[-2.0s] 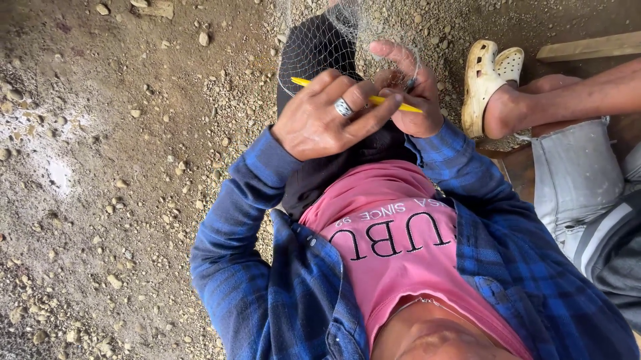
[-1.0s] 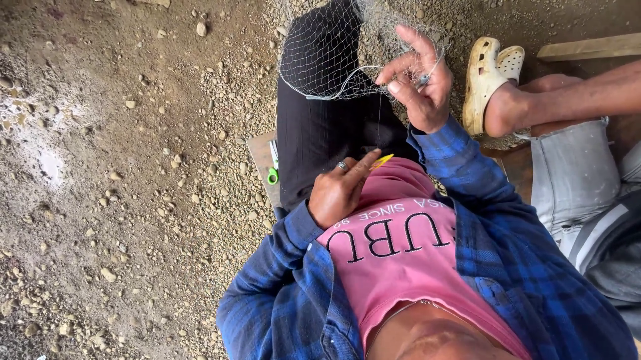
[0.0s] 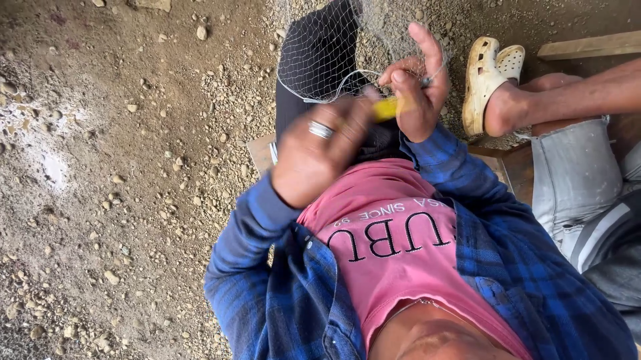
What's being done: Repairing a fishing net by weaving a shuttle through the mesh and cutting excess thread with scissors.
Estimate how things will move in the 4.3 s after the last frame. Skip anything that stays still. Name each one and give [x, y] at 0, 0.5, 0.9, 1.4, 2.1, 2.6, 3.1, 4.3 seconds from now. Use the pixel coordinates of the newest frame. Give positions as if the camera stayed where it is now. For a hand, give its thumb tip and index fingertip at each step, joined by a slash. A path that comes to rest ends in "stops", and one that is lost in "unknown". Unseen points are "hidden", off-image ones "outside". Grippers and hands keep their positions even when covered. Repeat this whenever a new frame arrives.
yellow netting shuttle: [381, 108] [338, 67] [353, 80] [350, 77] [348, 90] [340, 192] [297, 199] [295, 76]
fishing net: [340, 55] [345, 43] [344, 41] [333, 48] [336, 56] [338, 59] [333, 58] [361, 40]
left hand: [350, 126]/[371, 101] [340, 68]/[364, 59] [354, 79]/[372, 76] [381, 135]/[386, 135] [388, 110]/[395, 94] [334, 198]/[350, 189] [344, 178]/[368, 161] [268, 86]/[288, 59]
right hand: [397, 73]/[414, 29] [401, 69]/[408, 25] [387, 78]/[386, 36] [373, 85]/[377, 33] [378, 91]/[382, 37] [377, 73]/[388, 27] [373, 77]/[391, 23] [425, 51]/[418, 51]

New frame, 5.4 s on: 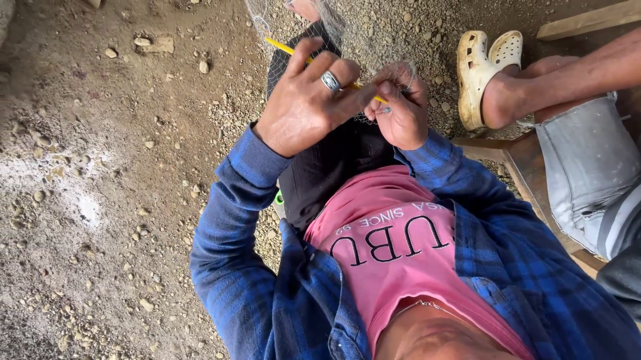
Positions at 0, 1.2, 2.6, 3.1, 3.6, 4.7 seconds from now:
yellow netting shuttle: [312, 62] [541, 304] [575, 310] [344, 108] [337, 118] [351, 108]
fishing net: [335, 42] [331, 71] [329, 71] [306, 74] [308, 77] [303, 76]
left hand: [362, 78]/[384, 75] [508, 263]/[547, 291] [533, 284]/[584, 293] [322, 116]/[333, 102] [320, 133]/[331, 118] [330, 129]/[340, 115]
right hand: [383, 86]/[376, 85] [391, 76]/[391, 73] [395, 97]/[396, 95] [375, 97]/[371, 103] [375, 99]/[373, 101] [363, 109]/[366, 114]

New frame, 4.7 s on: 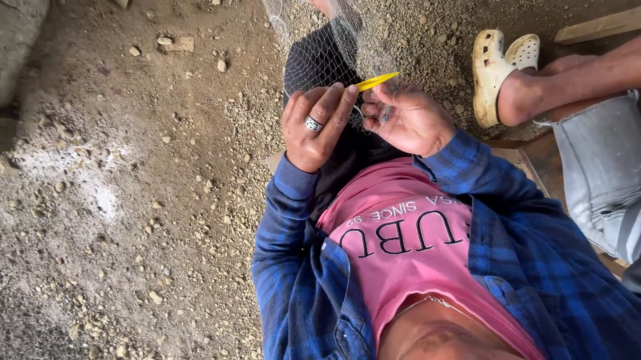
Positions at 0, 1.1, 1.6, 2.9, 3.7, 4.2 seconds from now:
yellow netting shuttle: [369, 84] [424, 92] [316, 99] [393, 182] [403, 187] [424, 189]
fishing net: [322, 58] [306, 71] [324, 59] [327, 72] [336, 60] [335, 63]
left hand: [347, 105]/[357, 91] [396, 94]/[406, 83] [324, 93]/[334, 92] [368, 183]/[385, 167] [386, 191]/[409, 176] [410, 196]/[429, 173]
right hand: [379, 91]/[382, 97] [360, 91]/[365, 89] [357, 91]/[358, 91] [369, 100]/[368, 100] [405, 72]/[404, 72] [404, 82]/[403, 77]

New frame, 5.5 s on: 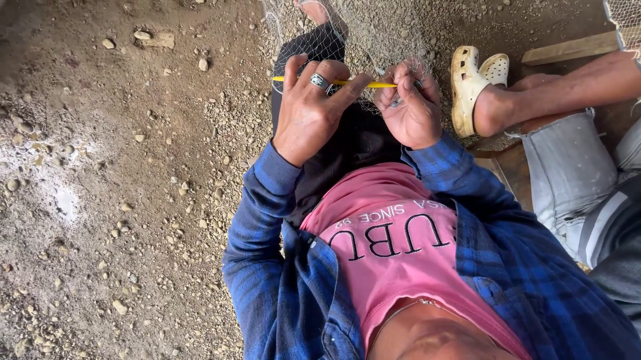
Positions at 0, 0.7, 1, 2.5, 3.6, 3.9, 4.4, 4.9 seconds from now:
yellow netting shuttle: [337, 82] [349, 105] [228, 86] [312, 98] [377, 126] [429, 133] [437, 110] [509, 26]
left hand: [345, 80]/[368, 74] [347, 111]/[356, 101] [253, 89]/[245, 77] [327, 116]/[314, 87] [376, 133]/[375, 110] [421, 134]/[420, 134] [387, 112]/[391, 106] [285, 194]/[286, 182]
right hand: [403, 83]/[406, 71] [383, 85]/[380, 69] [384, 85]/[389, 77] [404, 63]/[407, 67] [383, 63]/[380, 62] [372, 86]/[373, 78] [408, 122]/[399, 104] [532, 4]/[512, 32]

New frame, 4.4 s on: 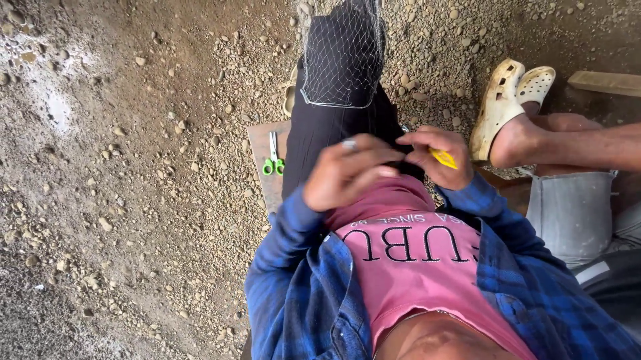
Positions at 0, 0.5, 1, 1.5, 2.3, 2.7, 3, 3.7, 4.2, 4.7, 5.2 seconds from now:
yellow netting shuttle: [443, 158] [550, 101] [552, 68] [477, 68] [495, 73] [492, 80] [488, 83] [482, 84] [451, 61] [428, 60] [467, 66]
fishing net: [343, 60] [343, 60] [343, 60] [343, 60] [350, 50] [349, 48] [348, 49] [346, 48] [349, 42] [349, 63] [367, 64]
green-handled scissors: [273, 157] [269, 149] [271, 151] [270, 151] [286, 139] [401, 85] [407, 76] [407, 69] [368, 98] [371, 134] [379, 142]
left hand: [385, 164]/[391, 157] [276, 170]/[278, 159] [275, 162]/[267, 156] [273, 161]/[265, 153] [299, 145]/[290, 118] [389, 111]/[401, 80] [398, 100]/[406, 67] [399, 94]/[405, 62] [351, 107]/[370, 77] [354, 139]/[374, 118] [367, 148]/[385, 125]
right hand: [409, 162]/[407, 138] [585, 88]/[551, 108] [500, 63]/[521, 43] [467, 66]/[452, 35] [463, 47]/[460, 41] [461, 54]/[459, 46] [458, 57]/[455, 49] [453, 59]/[450, 52] [431, 53]/[417, 61] [435, 34]/[425, 46] [436, 67]/[432, 65]

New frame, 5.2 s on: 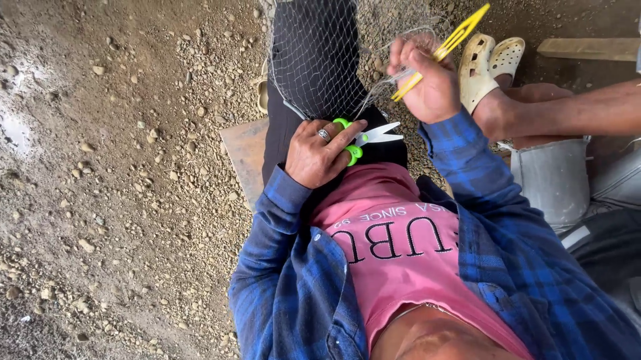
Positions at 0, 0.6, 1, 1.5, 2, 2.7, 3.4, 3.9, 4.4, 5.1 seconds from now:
yellow netting shuttle: [441, 53] [451, 62] [463, 82] [462, 93] [465, 110] [470, 113] [474, 87] [463, 105] [464, 114] [449, 132]
fishing net: [335, 62] [346, 69] [351, 81] [345, 93] [347, 101] [357, 102] [366, 82] [351, 102] [353, 108] [360, 114]
green-handled scissors: [359, 139] [379, 149] [330, 139] [354, 125] [373, 122] [360, 117] [327, 117] [312, 127] [348, 147] [363, 128]
left hand: [347, 146]/[363, 121] [374, 164]/[381, 135] [346, 151]/[332, 124] [376, 130]/[355, 109] [377, 121]/[361, 111] [368, 116]/[358, 105] [324, 134]/[320, 109] [330, 132]/[313, 117] [372, 148]/[355, 135] [373, 122]/[364, 113]
right hand: [409, 56]/[405, 55] [444, 49]/[435, 61] [448, 73]/[438, 78] [450, 81]/[438, 88] [445, 103]/[431, 110] [447, 104]/[437, 107] [442, 75]/[437, 76] [427, 96]/[422, 96] [421, 104]/[419, 101] [399, 116]/[394, 110]

